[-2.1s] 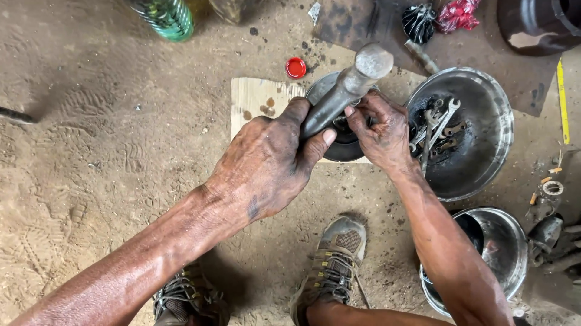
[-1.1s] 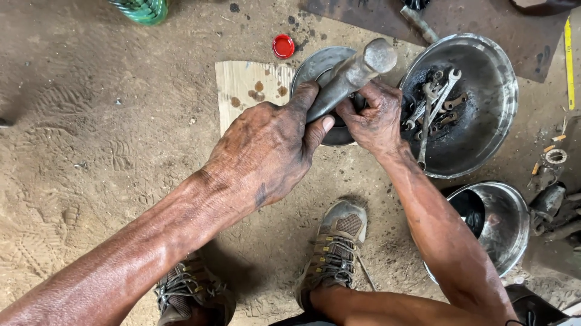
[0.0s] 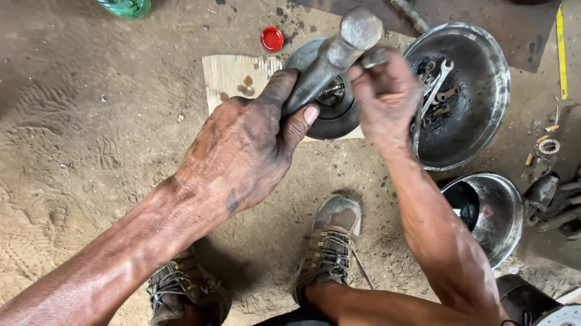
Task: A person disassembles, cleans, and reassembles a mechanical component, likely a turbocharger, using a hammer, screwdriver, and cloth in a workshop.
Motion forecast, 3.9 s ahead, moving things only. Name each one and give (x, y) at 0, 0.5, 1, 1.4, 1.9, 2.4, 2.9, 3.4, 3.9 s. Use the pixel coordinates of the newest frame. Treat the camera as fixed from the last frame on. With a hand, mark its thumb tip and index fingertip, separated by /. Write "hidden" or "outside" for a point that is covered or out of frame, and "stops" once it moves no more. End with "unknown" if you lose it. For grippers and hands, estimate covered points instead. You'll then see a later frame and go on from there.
metal hammer: (306, 88) (327, 107) (333, 99) (322, 85) (325, 85) (311, 89) (331, 116) (320, 97) (323, 79)
small steel bolt used as a punch: (374, 60) hidden hidden hidden hidden (369, 89) hidden hidden hidden
left hand: (311, 112)/(297, 72) (316, 127)/(309, 79) (329, 124)/(316, 81) (319, 107)/(308, 79) (322, 111)/(308, 77) (304, 107)/(298, 85) (327, 140)/(317, 128) (314, 108)/(301, 115) (318, 109)/(305, 71)
right hand: (353, 69)/(360, 64) (348, 95)/(353, 83) (343, 94)/(347, 91) (345, 77)/(347, 86) (336, 80)/(333, 72) (355, 93)/(355, 85) (347, 106)/(350, 101) (349, 79)/(357, 93) (340, 77)/(338, 70)

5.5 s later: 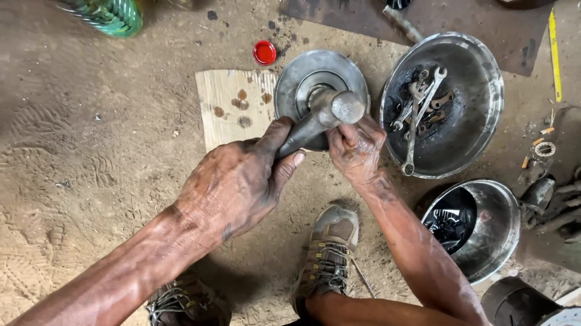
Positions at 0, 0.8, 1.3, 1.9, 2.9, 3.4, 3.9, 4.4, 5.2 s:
metal hammer: (300, 136) (310, 107) (316, 103) (219, 122) hidden outside outside hidden hidden
left hand: (295, 165)/(285, 125) (302, 138)/(293, 97) (311, 129)/(302, 92) (238, 95)/(235, 110) unknown
right hand: (334, 121)/(333, 120) (338, 97)/(338, 97) (338, 97)/(337, 102) (389, 86)/(391, 83) outside outside unknown

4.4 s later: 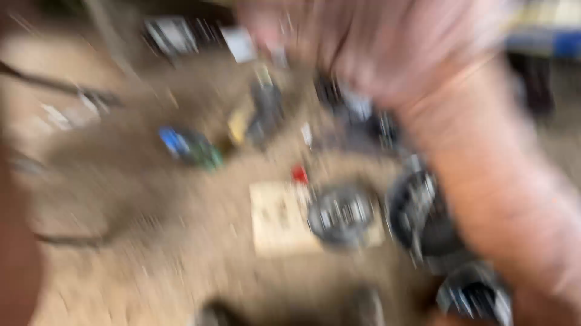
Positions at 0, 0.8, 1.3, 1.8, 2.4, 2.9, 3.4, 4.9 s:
round metal turbocharger core with shaft: (340, 215) (343, 225) (363, 222) (354, 227) (347, 226) (350, 228) (350, 226) (333, 217)
grey cleaning cloth: (261, 45) (347, 209) (362, 246) (364, 227) (350, 250) (357, 240) (356, 241) (353, 224)
left hand: (326, 19)/(320, 7) (329, 216)/(326, 208) (350, 214)/(348, 207) (340, 215)/(341, 207) (326, 216)/(326, 208) (325, 216)/(325, 208) (328, 213)/(328, 205) (311, 89)/(304, 107)
right hand: (456, 42)/(390, 46) (353, 245)/(355, 228) (365, 256)/(366, 243) (377, 226)/(375, 211) (349, 256)/(352, 245) (353, 259)/(343, 245) (371, 271)/(353, 243) (355, 235)/(343, 220)

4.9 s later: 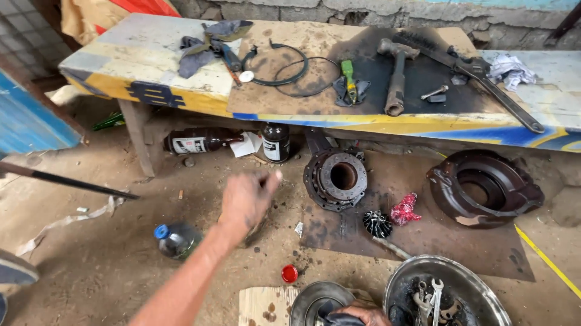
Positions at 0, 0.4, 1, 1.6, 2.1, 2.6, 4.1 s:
round metal turbocharger core with shaft: (322, 310) (327, 320) (330, 317) (334, 315) (328, 318) stops
grey cleaning cloth: (338, 317) outside (351, 324) (355, 318) outside (261, 297) (382, 307)
metal retaining ring: hidden hidden hidden (424, 311) hidden hidden outside
left hand: (279, 178)/(274, 192) (298, 129)/(292, 135) (236, 92)/(234, 86) (325, 298)/(321, 272) outside/(351, 293) (240, 278)/(245, 270) (376, 324)/(375, 299)

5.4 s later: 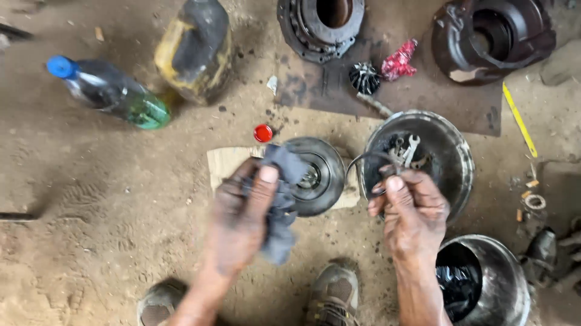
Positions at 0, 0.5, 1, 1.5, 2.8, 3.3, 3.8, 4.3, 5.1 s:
grey cleaning cloth: (280, 199) (336, 210) (369, 199) (241, 176) hidden (245, 175) stops
metal retaining ring: (371, 174) (376, 183) (379, 192) (383, 199) (305, 175) (307, 175) (306, 175) (307, 175) (309, 178)
left hand: (274, 171)/(282, 178) (339, 234)/(352, 216) (347, 200)/(356, 179) (241, 167)/(239, 174) (291, 169)/(293, 165) (298, 167)/(298, 161) (292, 183)/(298, 170) (306, 190)/(298, 173) (309, 192)/(303, 173)
right hand: (392, 186)/(399, 175) (355, 193)/(353, 183) (331, 208)/(327, 211) (360, 203)/(350, 200) (348, 174)/(373, 142) (323, 171)/(337, 148) (319, 171)/(333, 146) (321, 169)/(334, 147) (325, 175)/(332, 157)

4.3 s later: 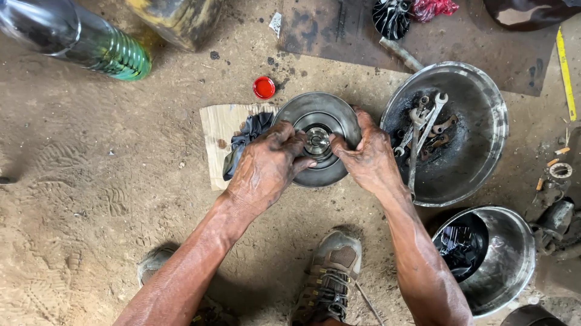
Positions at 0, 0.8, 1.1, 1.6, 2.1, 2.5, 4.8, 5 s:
round metal turbocharger core with shaft: (317, 139) (312, 141) (305, 138) (308, 135) (300, 135) (299, 131) hidden (290, 127)
left hand: (315, 161)/(306, 140) (318, 163)/(311, 140) (320, 160)/(313, 137) (320, 161)/(315, 150) (314, 162)/(307, 136) (314, 161)/(297, 125) unknown
right hand: (333, 136)/(350, 108) (337, 142)/(346, 121) (337, 138)/(344, 119) (339, 135)/(346, 111) (336, 146)/(345, 111) (319, 156)/(336, 105) unknown

